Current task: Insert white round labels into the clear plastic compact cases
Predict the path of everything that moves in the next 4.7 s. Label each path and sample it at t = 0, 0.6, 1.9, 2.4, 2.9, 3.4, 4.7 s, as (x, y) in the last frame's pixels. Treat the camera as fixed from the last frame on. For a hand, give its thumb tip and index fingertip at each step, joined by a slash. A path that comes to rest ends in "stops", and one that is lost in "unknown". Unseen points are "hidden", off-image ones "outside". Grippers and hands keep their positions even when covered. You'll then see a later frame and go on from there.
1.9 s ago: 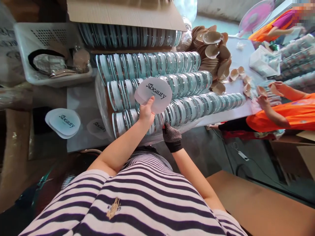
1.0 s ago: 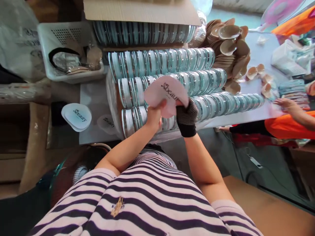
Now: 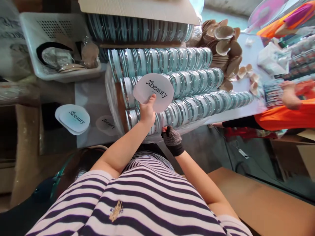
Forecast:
stack of white Sbeauty labels: (154, 92) (155, 93) (137, 97) (138, 100) (138, 95) (126, 94) (117, 94)
white Sbeauty label: hidden hidden hidden hidden (146, 104) (149, 142) (129, 124)
left hand: (155, 92)/(147, 87) (159, 96)/(152, 93) (137, 98)/(132, 93) (139, 100)/(137, 98) (140, 101)/(138, 98) (126, 94)/(119, 87) (118, 95)/(117, 91)
right hand: (164, 127)/(164, 128) (173, 113)/(171, 108) (156, 130)/(158, 131) (153, 125)/(150, 126) (148, 109)/(150, 100) (154, 151)/(154, 143) (133, 126)/(133, 138)

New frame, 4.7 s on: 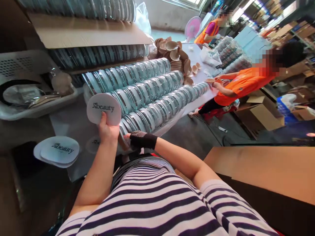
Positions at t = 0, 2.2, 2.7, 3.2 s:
row of clear plastic compact cases: (157, 114) (140, 16) (108, 15) (101, 12)
left hand: (105, 111)/(104, 107) outside (51, 26)/(44, 29) (50, 25)/(27, 18)

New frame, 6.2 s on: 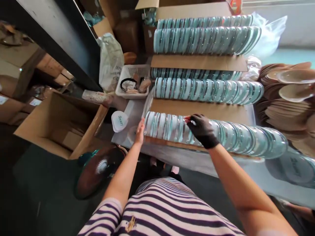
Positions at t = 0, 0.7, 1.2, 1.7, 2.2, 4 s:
row of clear plastic compact cases: (212, 134) (201, 132) stops
left hand: (143, 123)/(144, 118) (148, 121)/(150, 115) (156, 124)/(154, 115) (158, 126)/(158, 119) (158, 126)/(158, 118) (169, 132)/(171, 123)
right hand: (187, 119)/(185, 120) (151, 125)/(153, 125) (166, 117)/(167, 118) (163, 116)/(162, 114) (159, 144)/(160, 143) (174, 145)/(169, 147)

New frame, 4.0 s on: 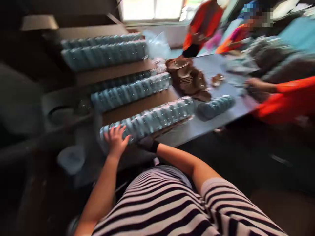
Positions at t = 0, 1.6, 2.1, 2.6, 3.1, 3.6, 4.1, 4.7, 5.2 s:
left hand: (128, 136)/(125, 129) (146, 130)/(144, 119) (145, 131)/(144, 121) (146, 130)/(144, 120) (147, 131)/(145, 120) (157, 123)/(153, 114) (156, 125)/(154, 115) (166, 120)/(162, 111) (166, 121)/(163, 111)
right hand: (138, 144)/(137, 149) (147, 114)/(148, 113) unknown

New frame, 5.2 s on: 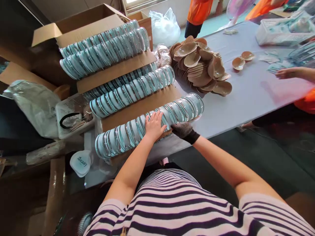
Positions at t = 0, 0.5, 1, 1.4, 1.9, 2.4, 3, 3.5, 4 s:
left hand: (165, 125)/(162, 113) (174, 123)/(171, 109) (175, 121)/(172, 109) (175, 122)/(172, 110) (183, 115)/(180, 106) (182, 115)/(180, 105) (184, 115)/(179, 105) stops
right hand: (171, 128)/(171, 127) (175, 105)/(176, 104) (177, 116)/(177, 116) (184, 122)/(181, 121) (180, 101)/(179, 100) (179, 105)/(178, 103) (179, 99)/(179, 99) (179, 103)/(178, 102) (189, 125)/(187, 124)

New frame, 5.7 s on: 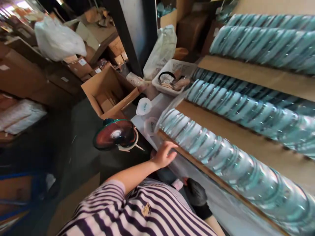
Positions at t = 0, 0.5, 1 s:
white Sbeauty label: (151, 125) (144, 125) (139, 124)
left hand: (175, 154)/(177, 149) (143, 130)/(142, 127) (142, 135)/(142, 135)

